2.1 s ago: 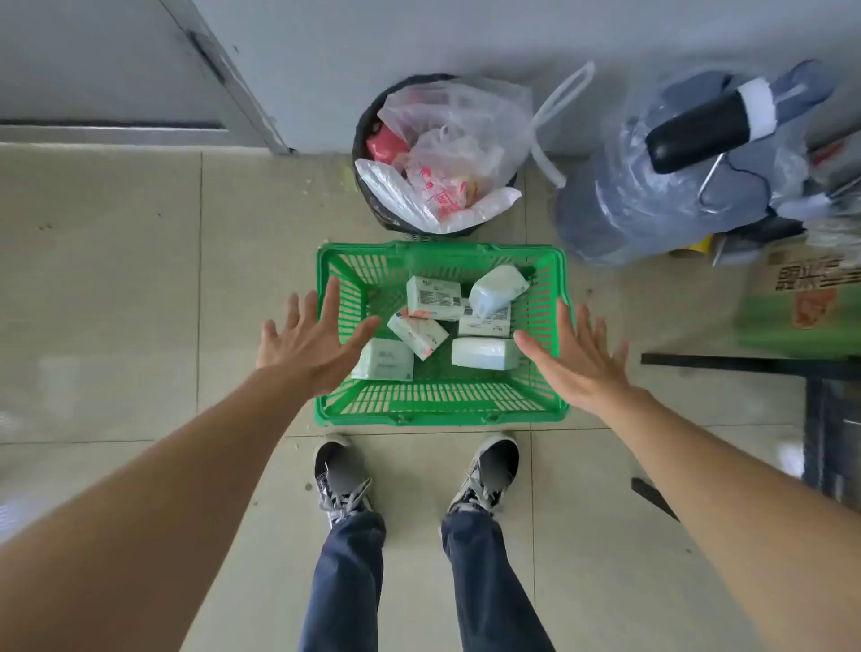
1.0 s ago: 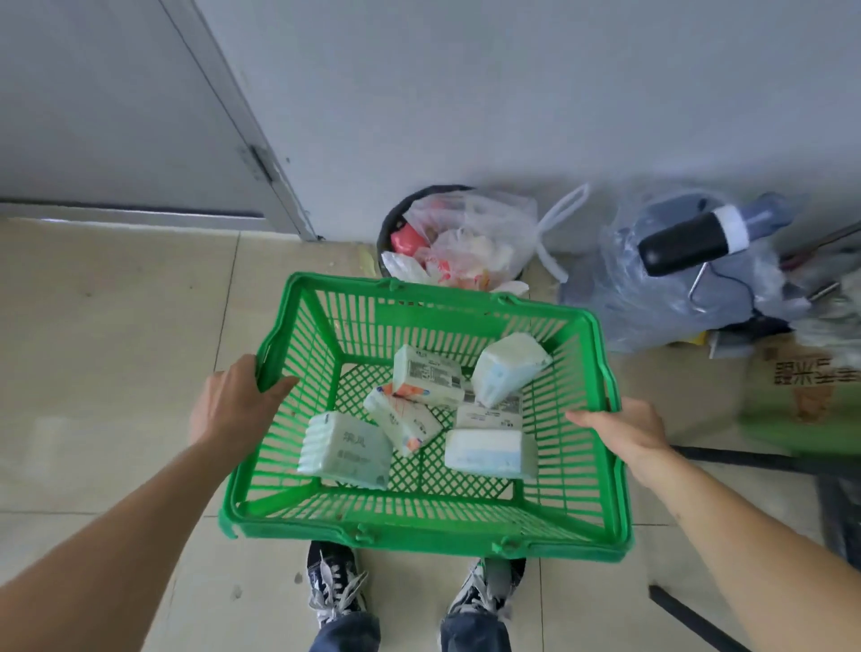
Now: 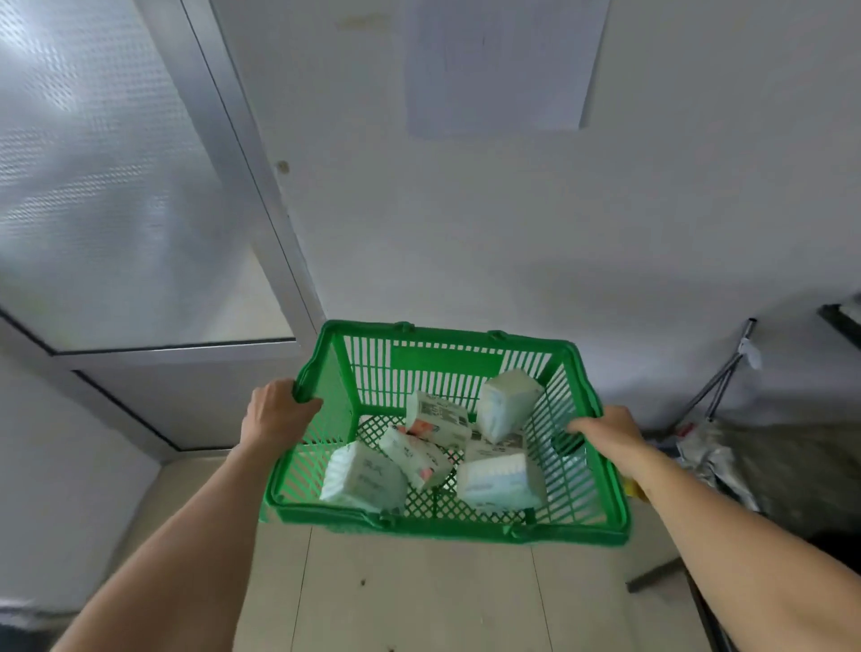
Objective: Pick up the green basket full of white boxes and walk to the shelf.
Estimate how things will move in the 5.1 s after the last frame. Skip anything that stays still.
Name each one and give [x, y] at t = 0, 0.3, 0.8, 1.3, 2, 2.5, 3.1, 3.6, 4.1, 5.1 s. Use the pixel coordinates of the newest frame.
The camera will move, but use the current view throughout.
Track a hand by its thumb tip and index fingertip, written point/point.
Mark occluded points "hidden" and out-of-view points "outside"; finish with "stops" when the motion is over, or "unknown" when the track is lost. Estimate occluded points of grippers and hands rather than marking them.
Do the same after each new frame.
green plastic basket: [448, 433] [441, 466] [444, 540] [460, 568] outside outside outside hidden hidden hidden
pale blue and white tissue pack: [363, 479] [365, 531] [364, 579] [377, 583] outside outside outside outside hidden hidden
white tissue pack with barcode: [499, 481] [501, 522] [501, 594] [509, 638] outside outside outside hidden hidden hidden
white and orange tissue pack: [416, 457] [415, 500] [417, 553] [432, 569] outside outside outside hidden hidden hidden
white tissue pack with loose wrapper: [509, 405] [510, 439] [518, 503] [545, 547] outside outside hidden hidden hidden hidden
left hand: [317, 402]/[300, 413] [311, 449]/[288, 452] [319, 501]/[302, 506] [350, 496]/[331, 501] [592, 606]/[566, 587] outside outside unknown
right hand: [564, 431]/[577, 434] [565, 462]/[588, 462] [574, 547]/[605, 549] [606, 616]/[625, 629] outside outside unknown

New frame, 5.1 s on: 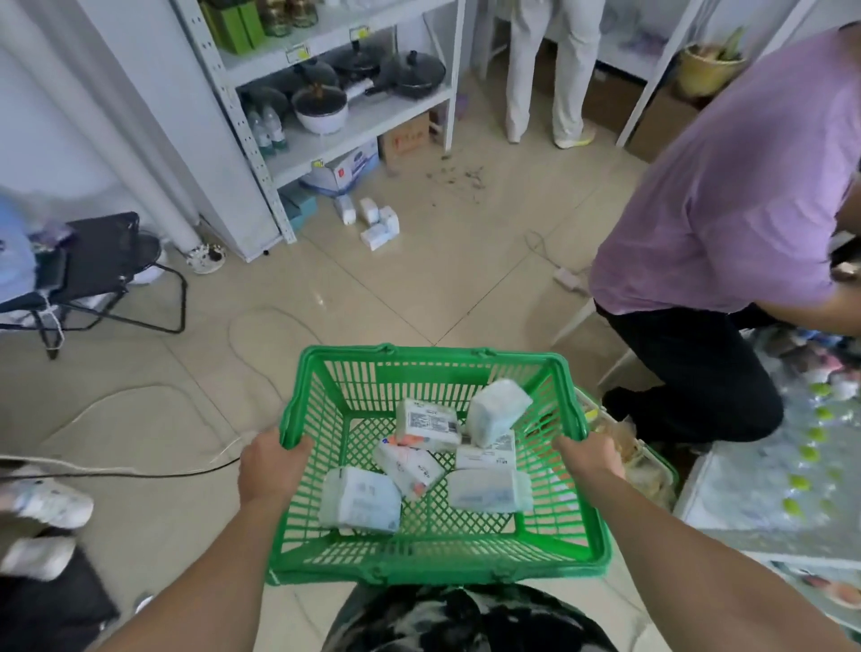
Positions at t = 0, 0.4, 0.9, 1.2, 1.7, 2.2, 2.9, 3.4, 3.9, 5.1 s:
green plastic basket: [437, 464] [424, 362] [429, 267] [417, 220] [438, 152] [446, 102] [468, 51] [459, 22] [442, 6] [419, 90]
pale blue and white tissue pack: [362, 499] [359, 400] [371, 309] [366, 265] [390, 195] [406, 146] [431, 95] [427, 68] [421, 55] [413, 126]
white tissue pack with barcode: [487, 489] [473, 408] [469, 319] [458, 274] [469, 208] [476, 157] [490, 104] [481, 73] [463, 51] [441, 118]
white and orange tissue pack: [409, 468] [403, 383] [406, 302] [399, 260] [417, 194] [429, 148] [449, 98] [442, 71] [429, 56] [416, 125]
white tissue pack with loose wrapper: [498, 411] [486, 341] [478, 265] [464, 225] [477, 167] [480, 119] [491, 74] [477, 45] [451, 28] [429, 101]
left hand: [307, 440]/[299, 457] [318, 347]/[309, 358] [332, 270]/[321, 280] [330, 231]/[320, 240] [356, 167]/[347, 174] [373, 126]/[365, 135] [399, 80]/[394, 84] [395, 58]/[391, 62] [388, 51]/[387, 56] [385, 119]/[385, 128]
right hand: [557, 443]/[571, 456] [538, 370]/[550, 382] [522, 286]/[534, 297] [506, 243]/[515, 252] [513, 188]/[522, 202] [516, 139]/[523, 141] [523, 89]/[529, 92] [507, 59]/[512, 58] [480, 36]/[485, 37] [452, 105]/[456, 106]

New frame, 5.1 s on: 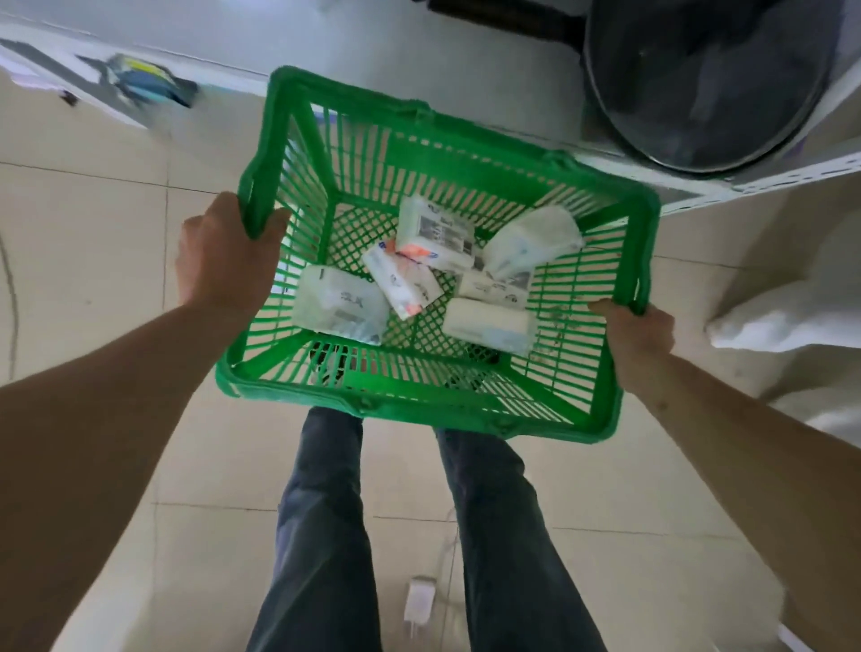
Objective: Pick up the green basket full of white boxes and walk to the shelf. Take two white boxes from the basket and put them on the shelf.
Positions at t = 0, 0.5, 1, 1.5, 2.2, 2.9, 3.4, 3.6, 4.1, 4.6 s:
green plastic basket: [441, 262] [416, 260] [412, 264] [410, 288] stops
pale blue and white tissue pack: [342, 304] [355, 289] [361, 280] [361, 278] [374, 292] [367, 306] [366, 300] [358, 290] [302, 247] outside
white tissue pack with barcode: [488, 325] [458, 298] [450, 292] [447, 292] [442, 302] [433, 312] [432, 312] [430, 299] [408, 255] [309, 62]
white tissue pack with loose wrapper: [531, 242] [486, 236] [480, 241] stops
left hand: [278, 205]/[251, 229] [306, 225]/[288, 246] [317, 234]/[298, 255] [329, 237]/[312, 217] [369, 305]/[356, 286] [379, 318]/[354, 310] [370, 313]/[357, 305] [363, 303]/[354, 303] [312, 256]/[322, 265] outside/[127, 196]
right hand: [587, 302]/[603, 304] [529, 275]/[543, 277] [517, 280]/[523, 288] [469, 277]/[477, 266] [435, 317]/[457, 298] [423, 305]/[442, 315] [425, 328]/[428, 324] [417, 314]/[420, 311] [384, 275]/[397, 263] [249, 152]/[332, 135]

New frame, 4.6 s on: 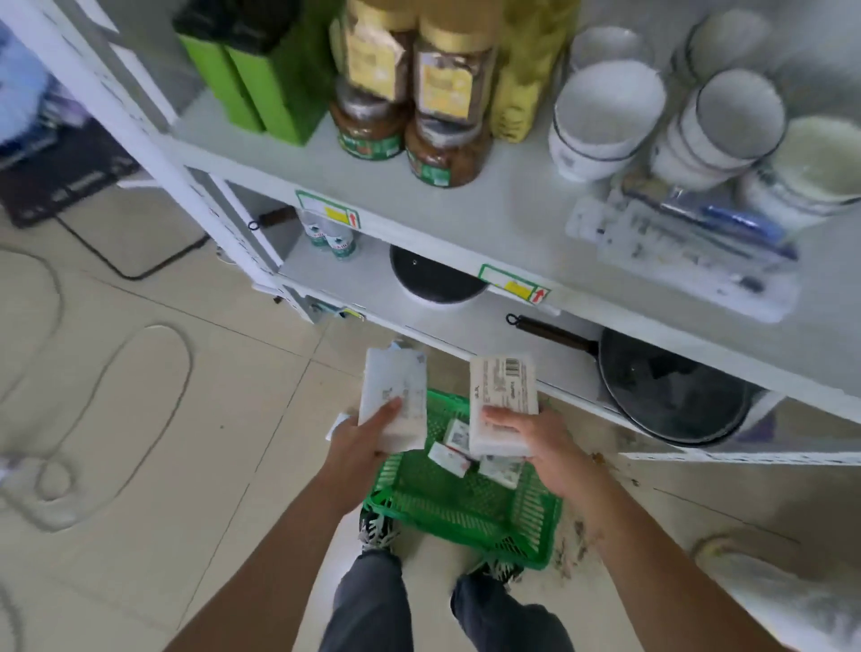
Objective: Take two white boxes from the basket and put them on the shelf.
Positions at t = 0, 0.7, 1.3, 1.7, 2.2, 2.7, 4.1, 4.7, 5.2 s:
pale blue and white tissue pack: [394, 398] [331, 204] outside hidden hidden hidden outside outside outside
white tissue pack with barcode: [503, 403] [508, 253] outside hidden hidden hidden outside outside outside
left hand: [410, 402]/[400, 410] [367, 243]/[368, 252] outside unknown
right hand: [475, 419]/[489, 408] [448, 272]/[476, 254] outside unknown

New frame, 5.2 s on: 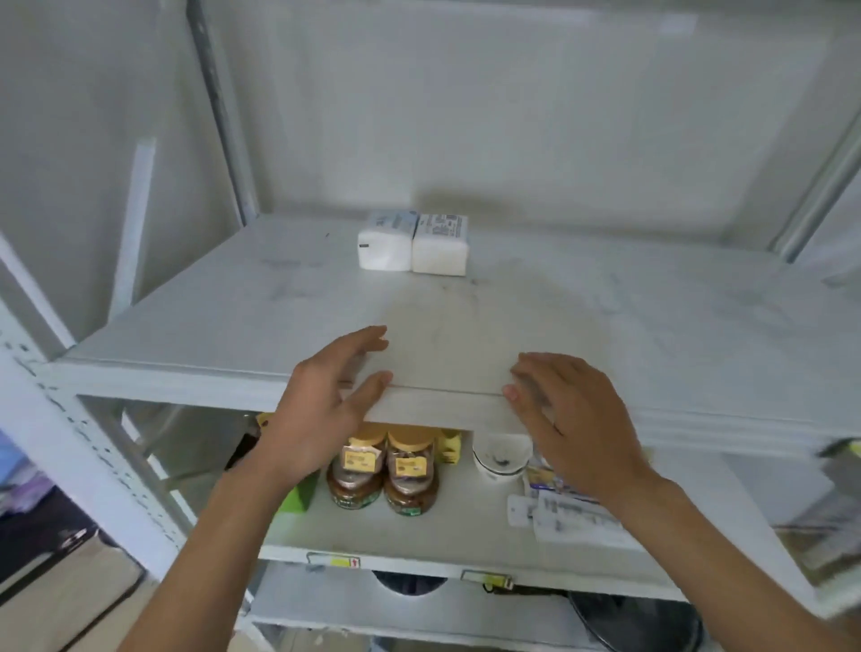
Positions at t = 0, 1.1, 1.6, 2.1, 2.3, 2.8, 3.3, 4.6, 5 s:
left hand: [384, 375]/[387, 330] outside outside outside outside outside outside outside outside
right hand: [511, 386]/[515, 378] outside outside outside outside outside outside outside outside

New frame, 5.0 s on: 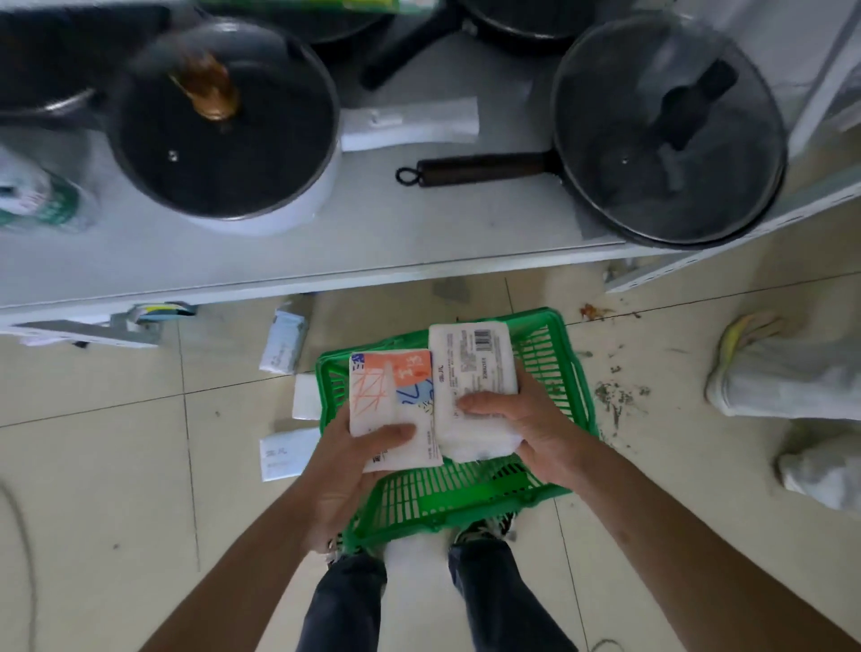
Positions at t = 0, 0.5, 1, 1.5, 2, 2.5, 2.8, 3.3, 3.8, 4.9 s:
white and orange tissue pack: [394, 409] [270, 369] hidden hidden hidden hidden hidden hidden hidden hidden
white tissue pack with loose wrapper: [475, 389] [478, 318] hidden hidden hidden hidden hidden hidden hidden hidden
left hand: [414, 441]/[410, 403] [314, 446]/[292, 353] unknown
right hand: [457, 418]/[459, 374] [461, 384]/[469, 260] unknown

